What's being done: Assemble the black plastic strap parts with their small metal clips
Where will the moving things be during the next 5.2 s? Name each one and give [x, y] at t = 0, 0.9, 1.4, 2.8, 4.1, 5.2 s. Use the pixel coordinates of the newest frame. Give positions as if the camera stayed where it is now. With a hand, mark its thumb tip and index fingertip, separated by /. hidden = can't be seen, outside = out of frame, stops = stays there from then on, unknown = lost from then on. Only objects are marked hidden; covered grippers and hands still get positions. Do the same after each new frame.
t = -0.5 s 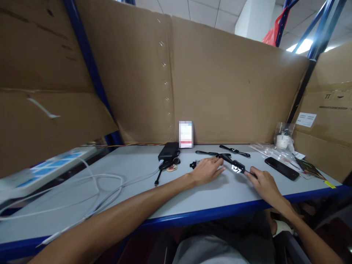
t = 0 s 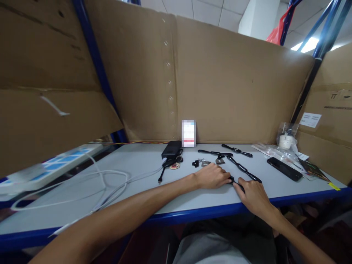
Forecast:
left hand: [229, 180]/[223, 179] [228, 180]/[222, 178] [228, 180]/[223, 178] [228, 181]/[221, 182] [227, 177]/[223, 178] [225, 174]/[219, 181]

